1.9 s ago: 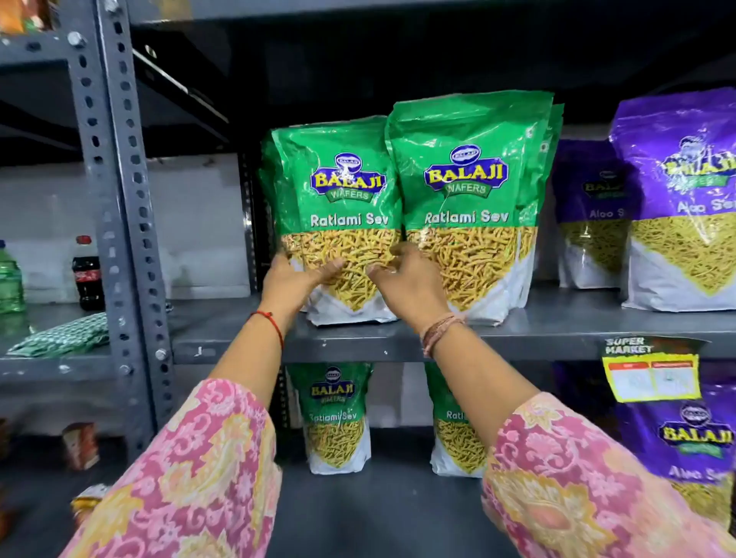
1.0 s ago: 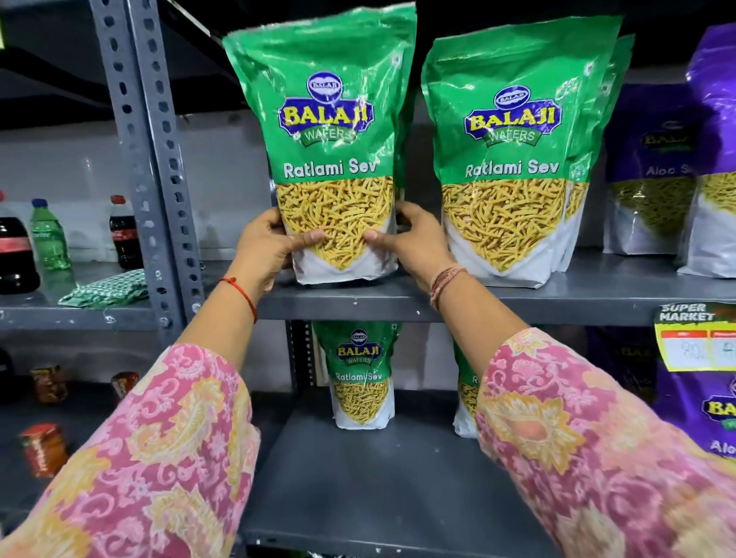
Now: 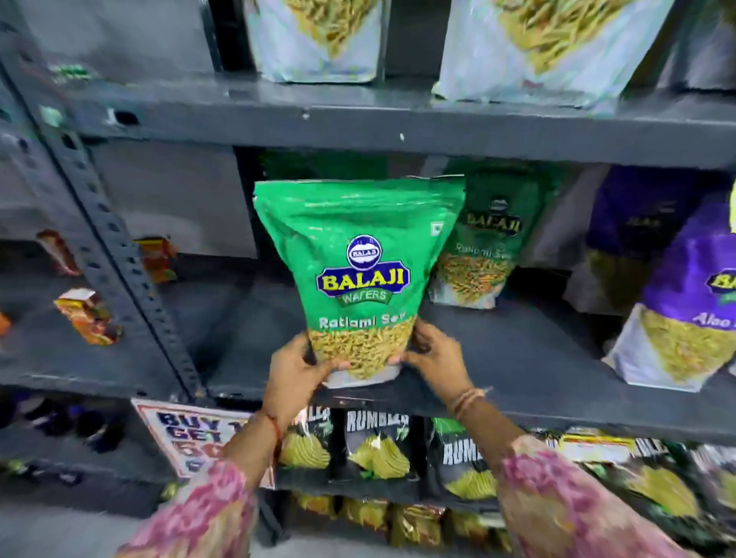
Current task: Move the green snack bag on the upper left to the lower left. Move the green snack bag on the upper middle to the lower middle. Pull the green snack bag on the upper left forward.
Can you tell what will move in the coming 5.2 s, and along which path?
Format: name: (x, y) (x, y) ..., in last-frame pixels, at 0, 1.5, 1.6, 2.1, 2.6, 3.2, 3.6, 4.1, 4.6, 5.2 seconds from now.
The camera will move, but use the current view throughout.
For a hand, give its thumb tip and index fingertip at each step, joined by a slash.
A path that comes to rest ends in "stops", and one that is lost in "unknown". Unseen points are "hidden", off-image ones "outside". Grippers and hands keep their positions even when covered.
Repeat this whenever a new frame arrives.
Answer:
green Balaji Ratlami Sev bag: (361, 288) (353, 269) stops
green Balaji Ratlami Sev bag: (546, 46) outside outside outside (503, 308) (469, 281) stops
green Balaji Ratlami Sev bag: (319, 35) (319, 35) (319, 35) (319, 35) (319, 35) (319, 35) (319, 35) (319, 35) outside outside
left hand: (346, 365)/(334, 346) (533, 11)/outside (519, 33)/outside (670, 259)/(631, 109) (479, 385)/(463, 332) (450, 345)/(428, 302) (420, 308)/(420, 309) outside (298, 8)/(286, 2) outside
right hand: (388, 365)/(395, 318) outside outside outside (502, 389)/(518, 353) (469, 348)/(488, 317) (497, 313)/(529, 283) outside (353, 12)/(364, 21) outside

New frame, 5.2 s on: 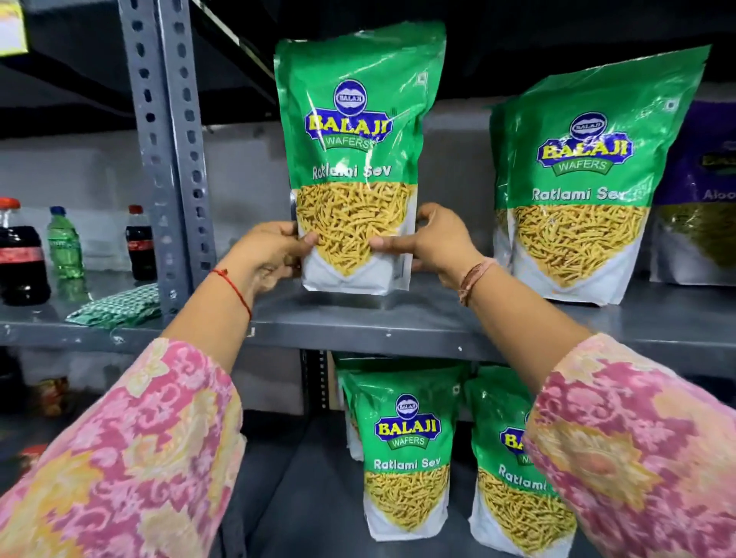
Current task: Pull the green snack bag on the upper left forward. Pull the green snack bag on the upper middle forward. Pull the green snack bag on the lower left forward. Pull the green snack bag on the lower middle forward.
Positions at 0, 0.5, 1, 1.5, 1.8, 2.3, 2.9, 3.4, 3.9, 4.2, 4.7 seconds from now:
green Balaji Ratlami Sev bag: (406, 451) (406, 451) (406, 451) (406, 451) (406, 451) (406, 451) (406, 451) (400, 428) (357, 446) (352, 455) (355, 455)
green Balaji Ratlami Sev bag: (353, 163) (349, 183) stops
green Balaji Ratlami Sev bag: (584, 184) (584, 184) (584, 184) (583, 185) (617, 161) (613, 178) (589, 280) stops
left hand: (317, 239)/(321, 235) (312, 258)/(320, 253) (496, 203)/(460, 177) (546, 257)/(553, 242) (581, 248)/(572, 229) (588, 264)/(569, 249) (405, 462)/(379, 448) (399, 508)/(377, 487) (334, 531)/(326, 493) (332, 540)/(323, 505) outside
right hand: (364, 243)/(398, 230) (357, 261)/(394, 247) (527, 196)/(594, 163) (577, 238)/(593, 237) (626, 234)/(640, 224) (632, 247)/(638, 242) (467, 475)/(473, 462) (410, 509)/(422, 489) (365, 532)/(380, 516) (364, 540)/(377, 518) outside/(462, 546)

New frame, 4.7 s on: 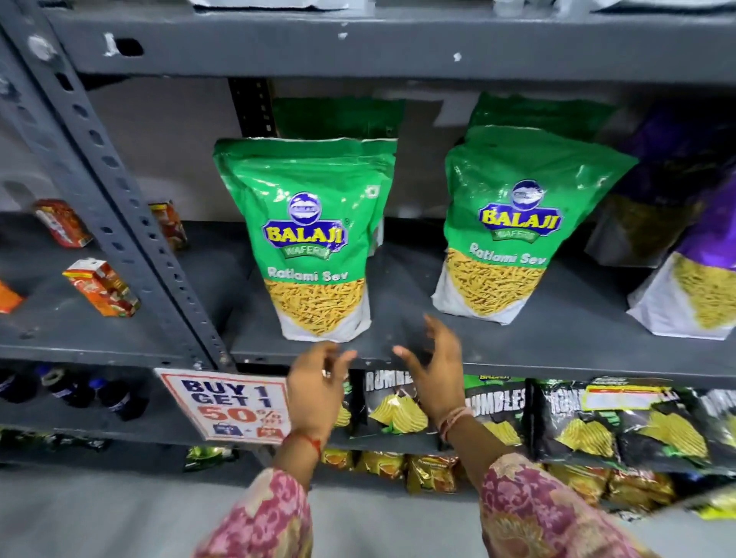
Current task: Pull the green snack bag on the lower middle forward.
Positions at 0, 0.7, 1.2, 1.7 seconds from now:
green Balaji Ratlami Sev bag: (512, 228) (517, 232) (536, 250) (538, 255)
left hand: (351, 351)/(338, 351) (467, 315)/(458, 276) (490, 338)/(472, 299) (492, 339)/(477, 301)
right hand: (391, 348)/(421, 316) (508, 310)/(522, 280) (523, 329)/(533, 298) (525, 330)/(534, 301)

